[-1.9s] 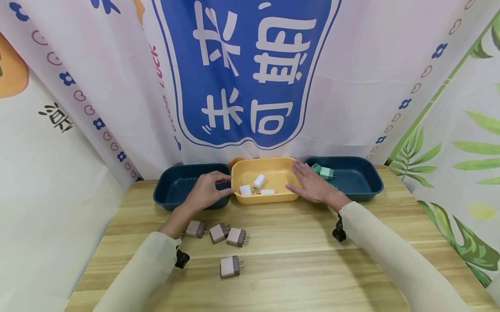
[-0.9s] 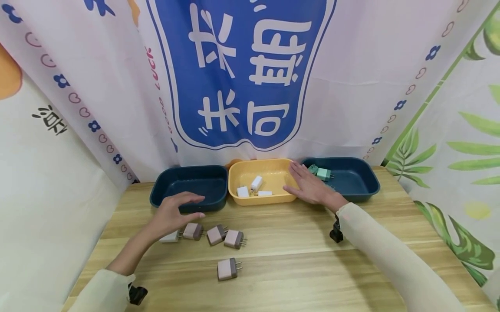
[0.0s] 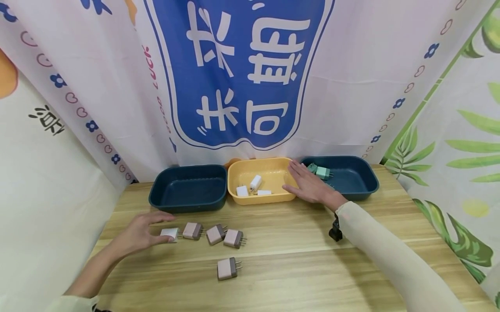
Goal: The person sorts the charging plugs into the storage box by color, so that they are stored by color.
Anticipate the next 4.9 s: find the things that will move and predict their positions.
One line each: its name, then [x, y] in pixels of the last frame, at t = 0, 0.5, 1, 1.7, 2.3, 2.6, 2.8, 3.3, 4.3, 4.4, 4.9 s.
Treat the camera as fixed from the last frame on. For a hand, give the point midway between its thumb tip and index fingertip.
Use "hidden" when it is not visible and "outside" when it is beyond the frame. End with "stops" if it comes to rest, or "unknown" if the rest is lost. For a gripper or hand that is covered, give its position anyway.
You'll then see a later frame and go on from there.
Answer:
white charging plug: [170, 235] [170, 235] [168, 235] [168, 235] [171, 233] [179, 230] [187, 227] [198, 222] [225, 203] [227, 201] [240, 190]
left hand: [170, 229] [168, 234] [169, 236] [168, 235] [171, 233] [178, 230] [185, 227] [197, 222] [223, 203] [226, 201] [239, 190]

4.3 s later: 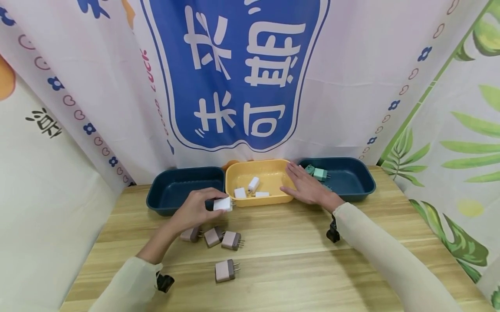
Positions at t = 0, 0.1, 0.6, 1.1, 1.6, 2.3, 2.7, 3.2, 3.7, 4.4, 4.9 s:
white charging plug: [223, 205] [225, 203] [238, 191] [246, 185] [252, 182] [261, 181] [264, 180] [265, 186] stops
left hand: [221, 205] [223, 203] [236, 192] [244, 185] [249, 182] [259, 181] [262, 181] [259, 179] [248, 179] [214, 180] [188, 181]

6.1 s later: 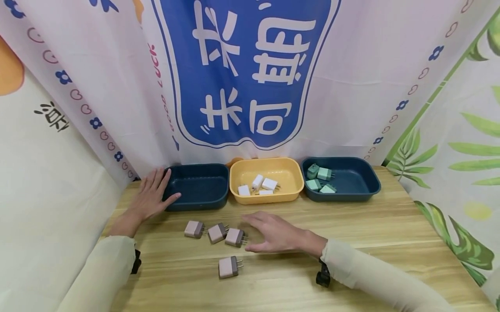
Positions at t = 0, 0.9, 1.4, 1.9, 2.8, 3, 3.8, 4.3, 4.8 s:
pink and gray charging plug: [234, 237] [234, 237] [234, 237] [236, 234] [233, 223] [233, 218] [225, 194] [220, 184] [217, 176]
right hand: [237, 231] [229, 237] [228, 237] [231, 233] [228, 221] [228, 217] [221, 194] [215, 184] [213, 176]

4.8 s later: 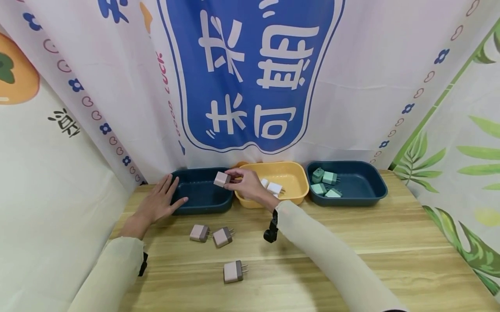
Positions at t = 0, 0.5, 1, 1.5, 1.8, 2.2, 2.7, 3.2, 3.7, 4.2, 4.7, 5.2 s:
pink and gray charging plug: [222, 179] [219, 176] [220, 175] [215, 194] stops
right hand: [218, 179] [215, 176] [216, 175] [217, 173] [219, 172] [217, 177] [216, 185] [213, 201] [213, 222] [216, 231] [217, 233] [217, 235]

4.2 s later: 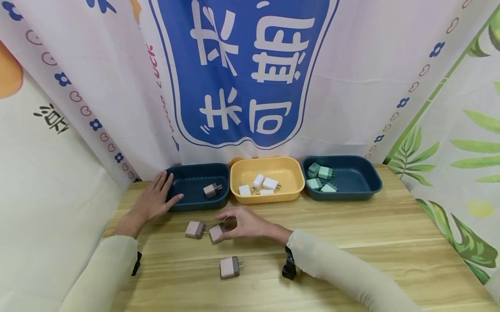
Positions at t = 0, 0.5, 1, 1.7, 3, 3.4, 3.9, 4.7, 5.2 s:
pink and gray charging plug: [217, 233] [217, 233] [217, 233] [217, 234] [214, 220] [213, 213] [213, 200] [217, 184] [217, 177]
right hand: [211, 228] [213, 230] [213, 232] [211, 233] [208, 221] [207, 212] [207, 199] [211, 184] [211, 176]

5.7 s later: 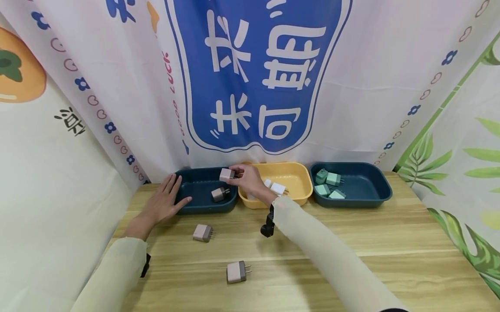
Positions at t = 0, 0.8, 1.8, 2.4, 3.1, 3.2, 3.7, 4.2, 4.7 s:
right hand: [221, 175] [220, 173] [219, 176] [217, 189] [221, 218] [221, 223] [226, 246] [229, 263] [230, 269]

